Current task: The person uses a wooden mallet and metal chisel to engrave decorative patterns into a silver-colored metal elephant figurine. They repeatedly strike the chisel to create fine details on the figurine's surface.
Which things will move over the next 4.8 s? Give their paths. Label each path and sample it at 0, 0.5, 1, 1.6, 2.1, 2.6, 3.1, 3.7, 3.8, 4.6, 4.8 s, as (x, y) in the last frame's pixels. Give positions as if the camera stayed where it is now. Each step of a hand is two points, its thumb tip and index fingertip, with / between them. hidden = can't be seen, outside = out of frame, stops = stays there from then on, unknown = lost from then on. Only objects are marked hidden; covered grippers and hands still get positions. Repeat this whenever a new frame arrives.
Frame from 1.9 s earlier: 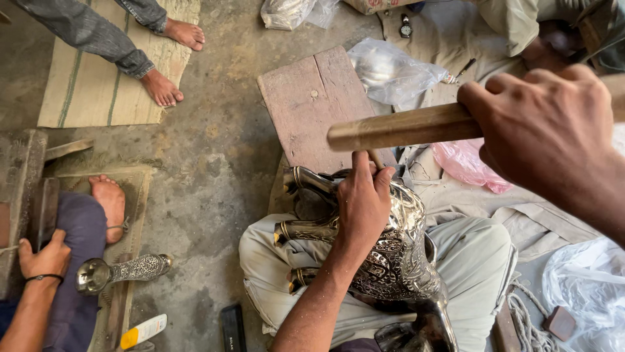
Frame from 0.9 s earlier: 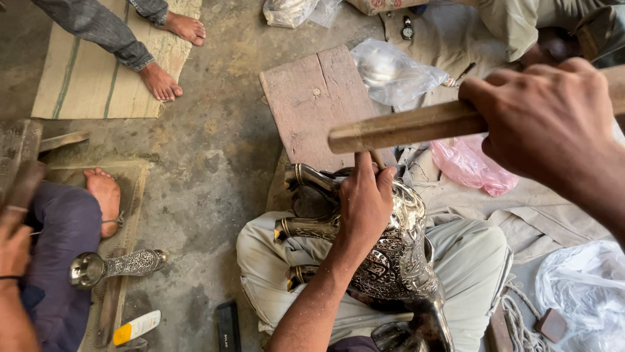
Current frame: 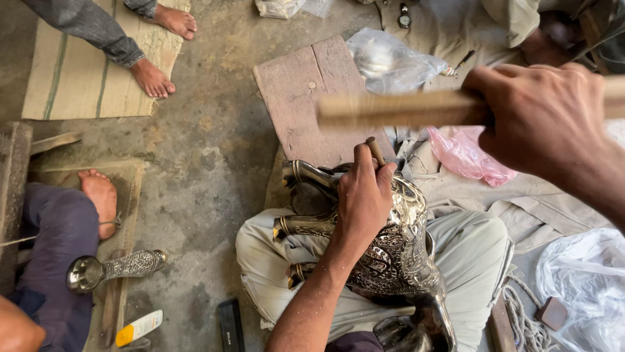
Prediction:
wooden mallet stick: (474, 107) (496, 117) (482, 100) (471, 96) (467, 97) (467, 111) (461, 100) (456, 67) (460, 109) (475, 112) (492, 86)
small metal chisel: (379, 157) (372, 154) (393, 155) (391, 151) (397, 148) (389, 148) (390, 146) (390, 148) (390, 147) (385, 150) (375, 145)
left hand: (393, 165)/(377, 158) (384, 158)/(370, 151) (404, 166)/(388, 162) (402, 161)/(390, 150) (404, 163)/(393, 153) (400, 163)/(386, 140) (399, 162)/(387, 151) (400, 164)/(388, 153) (401, 161)/(388, 150) (395, 162)/(380, 143) (386, 154)/(372, 145)
right hand: (493, 108)/(485, 97) (516, 129)/(513, 107) (475, 138)/(475, 108) (474, 124)/(473, 103) (484, 120)/(490, 98) (483, 111)/(480, 110) (492, 110)/(486, 99) (455, 108)/(449, 78) (500, 112)/(485, 104) (506, 123)/(495, 111) (474, 127)/(474, 101)

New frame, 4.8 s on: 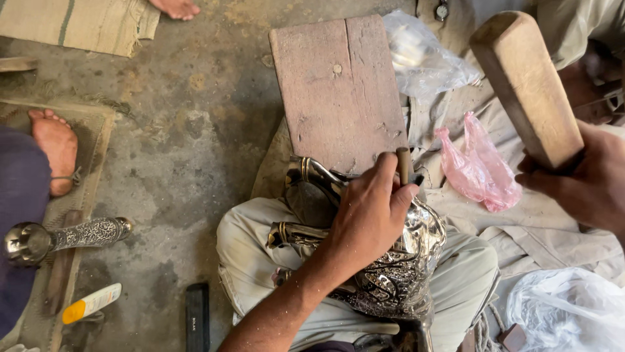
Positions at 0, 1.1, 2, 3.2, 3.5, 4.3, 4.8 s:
wooden mallet stick: (547, 132) (492, 160) (527, 195) (502, 205) (517, 202) (521, 210) (534, 205)
small metal chisel: (404, 172) (413, 180) (435, 189) (436, 193) (436, 190) (437, 194) (421, 187)
left hand: (416, 186)/(401, 171) (419, 197)/(407, 178) (435, 216)/(432, 187) (431, 223)/(425, 193) (432, 218)/(430, 184) (433, 222)/(439, 187) (424, 214)/(424, 182)
right hand: (512, 171)/(520, 142) (513, 171)/(499, 160) (517, 239)/(536, 214) (528, 243)/(526, 215) (527, 248)/(535, 214) (518, 248)/(531, 224) (534, 234)/(541, 203)

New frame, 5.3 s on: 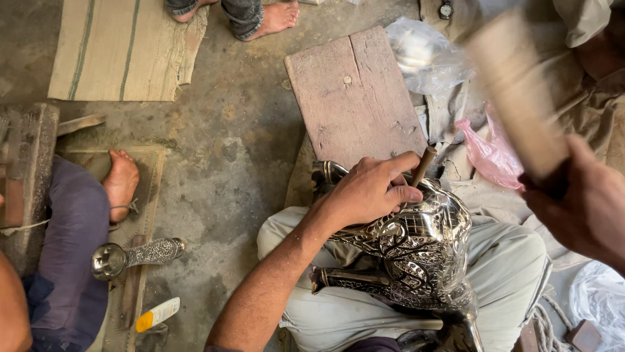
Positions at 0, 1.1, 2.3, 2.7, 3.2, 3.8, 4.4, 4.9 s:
wooden mallet stick: (537, 142) (503, 138) (504, 126) (499, 136) (401, 94) (431, 117) (454, 117) (471, 129)
small metal chisel: (420, 171) (411, 178) (404, 176) (377, 179) (365, 184) (367, 184) (375, 178) (385, 181)
left hand: (422, 195)/(418, 170) (420, 198)/(403, 187) (413, 195)/(398, 183) (393, 192)/(376, 189) (382, 189)/(369, 193) (383, 190)/(370, 192) (388, 195)/(382, 179) (393, 199)/(390, 186)
right hand: (529, 197)/(548, 162) (518, 175)/(522, 143) (516, 168)/(523, 135) (516, 157)/(518, 126) (435, 99)/(422, 72) (449, 114)/(437, 111) (476, 131)/(464, 102) (498, 138)/(478, 120)

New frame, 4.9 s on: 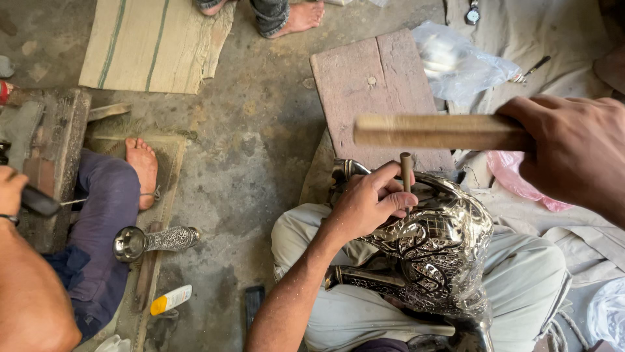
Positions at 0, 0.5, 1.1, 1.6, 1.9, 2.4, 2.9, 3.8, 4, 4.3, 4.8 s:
wooden mallet stick: (498, 133) (488, 128) (470, 122) (466, 121) (477, 92) (458, 118) (469, 128) (476, 142) (549, 165) (565, 265) (546, 278)
small metal chisel: (406, 180) (396, 183) (397, 182) (397, 183) (397, 182) (399, 183) (399, 180) (401, 184) (367, 198) (310, 245) (328, 248)
left hand: (414, 198)/(411, 185) (410, 199)/(398, 193) (409, 197)/(396, 193) (410, 199)/(391, 194) (409, 195)/(396, 192) (412, 197)/(398, 193) (411, 196)/(401, 191) (411, 201)/(396, 197) (381, 211)/(376, 207) (325, 249)/(319, 240) (342, 256)/(334, 246)
right hand: (526, 144)/(507, 125) (499, 136)/(483, 125) (495, 140)/(482, 124) (498, 135)/(491, 124) (482, 125)/(490, 92) (492, 135)/(483, 123) (492, 137)/(479, 126) (506, 147)/(489, 134) (530, 201)/(549, 158) (531, 278)/(549, 282) (526, 283)/(525, 289)

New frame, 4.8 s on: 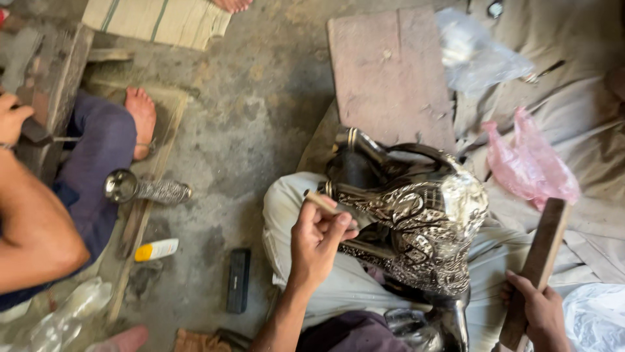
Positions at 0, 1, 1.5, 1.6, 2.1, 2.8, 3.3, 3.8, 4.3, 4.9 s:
wooden mallet stick: (534, 274) (546, 261) (552, 255) (549, 251) (595, 206) (502, 94) (476, 92) (486, 86) (462, 83) (483, 93)
small metal chisel: (329, 208) hidden hidden (409, 27) (385, 144) (391, 149) (392, 146) (404, 146) (404, 146) (394, 150)

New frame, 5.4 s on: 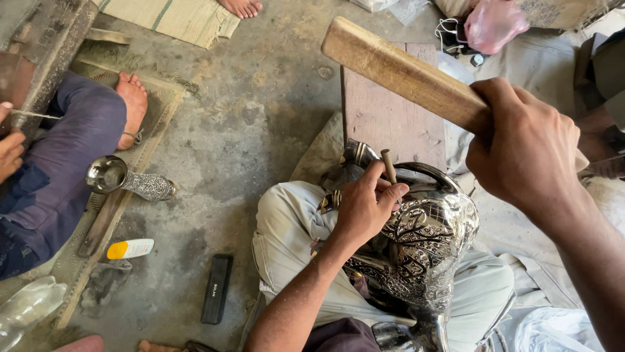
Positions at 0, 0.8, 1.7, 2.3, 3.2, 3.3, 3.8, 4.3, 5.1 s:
wooden mallet stick: (459, 104) (452, 131) (481, 143) (484, 138) (480, 151) (469, 141) (480, 172) (530, 202) (530, 238)
small metal chisel: (392, 174) (390, 179) (392, 183) (387, 182) (397, 188) (400, 189) (399, 186) (379, 168) (429, 198)
left hand: (405, 185)/(392, 180) (407, 190)/(392, 184) (407, 193)/(392, 188) (403, 189)/(389, 187) (410, 202)/(399, 190) (412, 204)/(399, 192) (413, 199)/(399, 188) (394, 182)/(386, 170) (424, 213)/(437, 192)
right hand: (484, 126)/(479, 104) (472, 137)/(462, 125) (476, 134)/(465, 126) (474, 134)/(465, 128) (501, 165)/(493, 128) (497, 171)/(490, 148) (508, 181)/(502, 168) (504, 235)/(522, 213) (541, 264)/(547, 259)

